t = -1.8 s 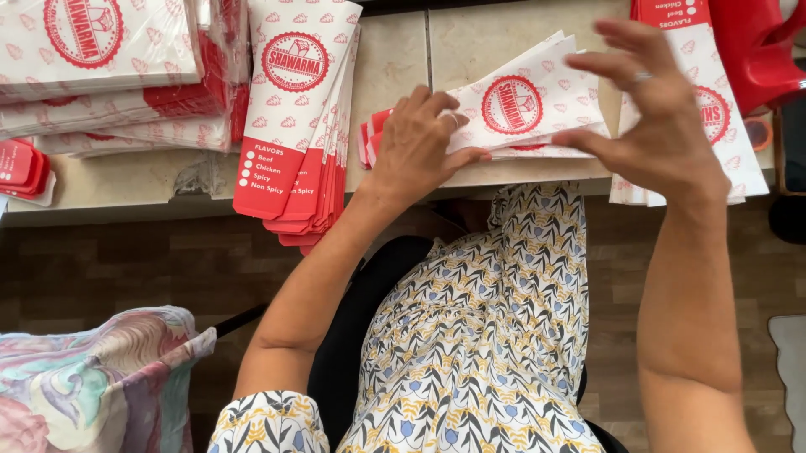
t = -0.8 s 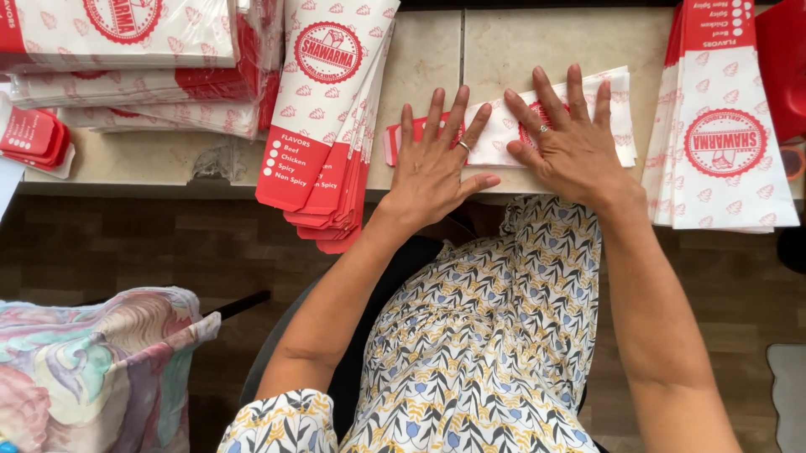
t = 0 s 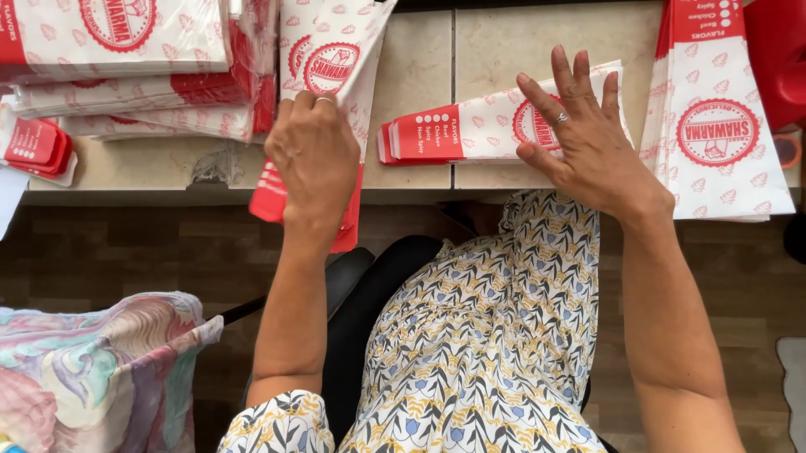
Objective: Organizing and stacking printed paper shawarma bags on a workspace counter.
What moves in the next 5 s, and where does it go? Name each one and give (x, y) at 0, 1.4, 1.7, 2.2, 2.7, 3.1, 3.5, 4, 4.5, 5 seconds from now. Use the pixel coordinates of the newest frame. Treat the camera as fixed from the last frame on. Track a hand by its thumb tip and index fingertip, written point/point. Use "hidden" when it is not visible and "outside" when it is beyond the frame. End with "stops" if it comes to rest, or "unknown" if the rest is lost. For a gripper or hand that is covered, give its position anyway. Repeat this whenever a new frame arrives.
bunch of nested shawarma bags: (317, 101) (551, 197) (558, 198) (552, 206) (598, 315) (573, 258) (560, 233) (569, 230) (570, 232) (574, 237)
red and white shawarma bag: hidden hidden hidden (572, 154) (524, 106) (523, 112) (517, 115) stops
red and white shawarma bag: hidden hidden hidden hidden hidden hidden hidden (601, 183) (590, 198) (594, 188)
left hand: (341, 113)/(328, 115) (487, 190)/(477, 195) (491, 190)/(486, 193) (493, 199)/(483, 186) (482, 60)/(474, 54) (516, 145)/(491, 130) (516, 224)/(517, 218) (516, 216)/(509, 210) (515, 226)/(505, 214) (513, 203)/(499, 194)
right hand: (519, 144)/(524, 71) (655, 153)/(694, 114) (644, 164)/(661, 151) (627, 200)/(685, 170) (710, 321)/(707, 285) (658, 251)/(661, 234) (629, 212)/(654, 196) (638, 230)/(726, 212) (631, 236)/(734, 221) (666, 256)/(693, 268)

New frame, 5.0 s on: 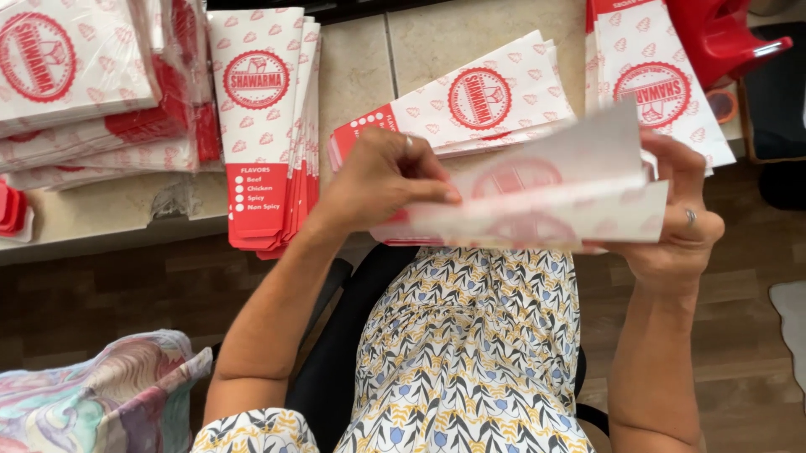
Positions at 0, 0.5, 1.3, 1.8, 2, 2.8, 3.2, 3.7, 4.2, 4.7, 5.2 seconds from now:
bunch of nested shawarma bags: (523, 220) (551, 318) (525, 225) (527, 223) (523, 232) (526, 256) (520, 233) (527, 220) (562, 277) (539, 254) (530, 248)
red and white shawarma bag: (529, 170) (464, 89) (483, 56) stops
red and white shawarma bag: hidden hidden hidden (545, 176) (544, 184) (464, 114) (463, 113) (463, 113) (463, 113) hidden hidden
red and white shawarma bag: hidden hidden hidden hidden hidden hidden hidden hidden (463, 143) (462, 110) (459, 113)
left hand: (460, 195)/(444, 188) (447, 71)/(421, 72) (473, 228)/(474, 214) (471, 229)/(463, 218) (472, 232)/(456, 221) (479, 169)/(437, 131) (495, 232)/(485, 212) (477, 227)/(469, 217) (434, 97)/(412, 95) (468, 167)/(448, 112) (431, 175)/(425, 76)
right hand: (614, 227)/(640, 235) (659, 295)/(629, 271) (581, 200)/(605, 186) (592, 212)/(672, 180) (587, 220)/(622, 198) (601, 238)/(612, 229) (578, 208)/(599, 193) (583, 217)/(662, 182) (700, 296)/(675, 269) (655, 259)/(629, 244) (630, 260)/(616, 239)

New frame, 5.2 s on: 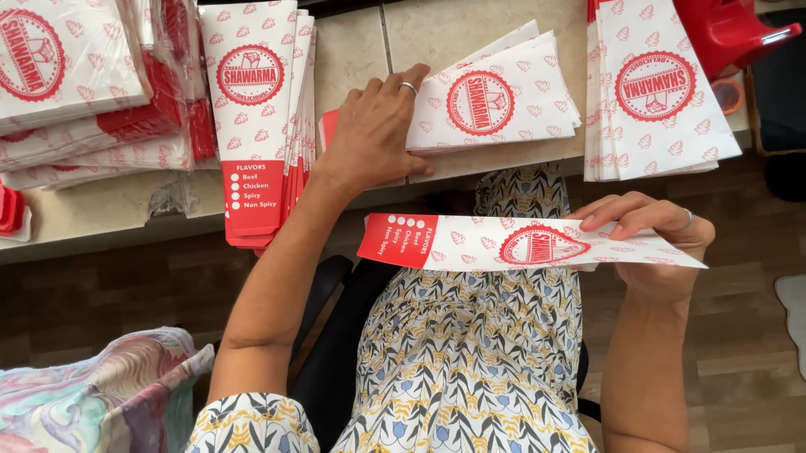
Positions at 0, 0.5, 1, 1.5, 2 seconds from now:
bunch of nested shawarma bags: (529, 244) (515, 236) (519, 232) (525, 236) (523, 215)
left hand: (429, 170)/(422, 71) (466, 159)/(413, 68) (471, 239)/(463, 232) (470, 233)/(468, 231) (463, 222)/(457, 211)
right hand: (629, 255)/(615, 234) (589, 240)/(598, 230) (579, 215)/(601, 195) (594, 210)/(618, 182) (592, 223)/(657, 192)

